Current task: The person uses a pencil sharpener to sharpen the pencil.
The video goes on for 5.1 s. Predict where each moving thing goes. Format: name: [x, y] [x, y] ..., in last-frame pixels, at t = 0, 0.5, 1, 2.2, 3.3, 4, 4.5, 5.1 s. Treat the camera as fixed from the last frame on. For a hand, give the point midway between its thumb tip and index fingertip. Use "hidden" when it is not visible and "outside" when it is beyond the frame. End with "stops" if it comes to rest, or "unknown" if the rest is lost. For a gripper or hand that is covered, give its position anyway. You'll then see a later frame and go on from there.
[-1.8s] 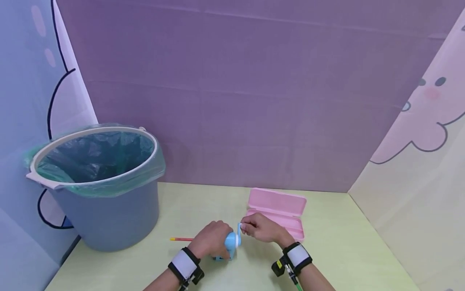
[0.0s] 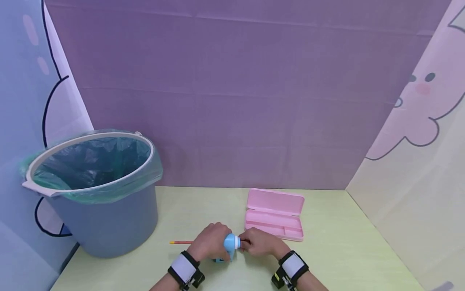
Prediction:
blue pencil sharpener crank handle: [240, 243] [240, 247] [239, 252] [239, 257] [240, 253] [240, 248] [241, 244] [240, 239]
right hand: [239, 241] [238, 247] [239, 253] [241, 258] [243, 255] [242, 247] [241, 242] [241, 237]

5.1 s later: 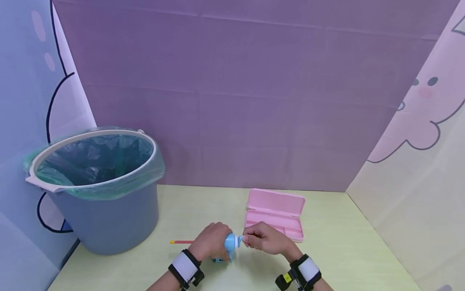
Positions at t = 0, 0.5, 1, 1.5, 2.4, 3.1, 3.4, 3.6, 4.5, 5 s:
blue pencil sharpener crank handle: [240, 238] [240, 235] [240, 231] [239, 229] [238, 231] [238, 233] [238, 234] [239, 236] [241, 243] [241, 248]
right hand: [242, 236] [242, 231] [241, 226] [239, 225] [238, 227] [238, 230] [238, 231] [238, 233] [239, 243] [239, 249]

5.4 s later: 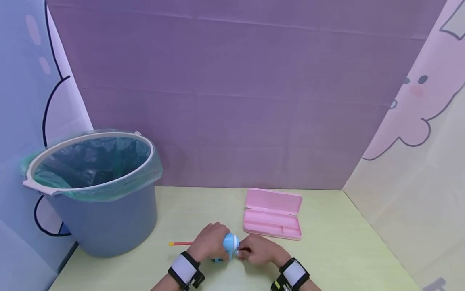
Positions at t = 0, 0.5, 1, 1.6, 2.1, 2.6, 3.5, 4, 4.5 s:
blue pencil sharpener crank handle: [238, 248] [238, 254] [237, 255] [238, 255] [239, 251] [240, 247] [239, 240] [240, 236] [238, 234]
right hand: [237, 250] [239, 254] [240, 256] [241, 255] [242, 253] [241, 246] [240, 239] [240, 234] [239, 230]

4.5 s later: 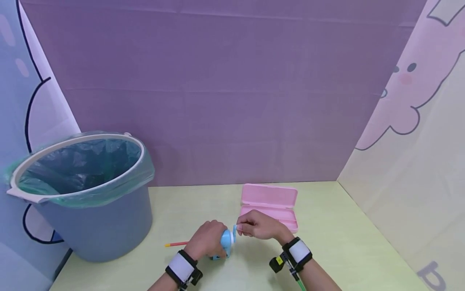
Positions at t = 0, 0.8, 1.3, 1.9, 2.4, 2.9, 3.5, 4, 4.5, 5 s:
blue pencil sharpener crank handle: [235, 230] [234, 227] [234, 225] [233, 225] [233, 226] [233, 231] [236, 237] [236, 238] [236, 240] [236, 245]
right hand: [236, 226] [235, 222] [235, 221] [234, 221] [234, 222] [235, 229] [235, 236] [236, 238] [236, 240] [236, 245]

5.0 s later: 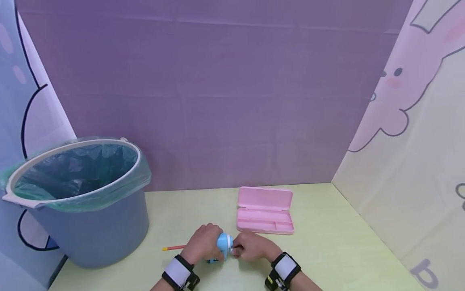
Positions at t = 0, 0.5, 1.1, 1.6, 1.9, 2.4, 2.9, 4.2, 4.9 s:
blue pencil sharpener crank handle: [232, 247] [232, 252] [233, 254] [233, 253] [233, 250] [234, 248] [233, 243] [233, 236] [232, 232]
right hand: [233, 247] [234, 252] [235, 254] [235, 254] [236, 251] [236, 248] [235, 243] [234, 233] [233, 229]

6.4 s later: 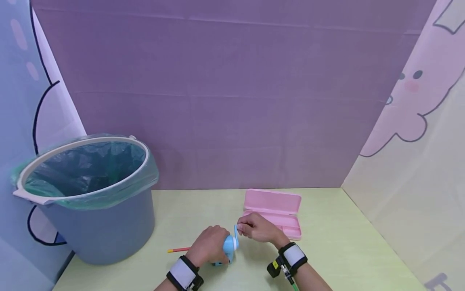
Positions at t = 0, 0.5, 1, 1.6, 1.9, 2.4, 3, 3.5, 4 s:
blue pencil sharpener crank handle: [236, 230] [236, 230] [236, 230] [235, 230] [235, 232] [235, 234] [238, 240] [238, 243] [239, 246]
right hand: [237, 225] [237, 225] [236, 226] [235, 227] [236, 228] [236, 231] [238, 237] [238, 241] [238, 247]

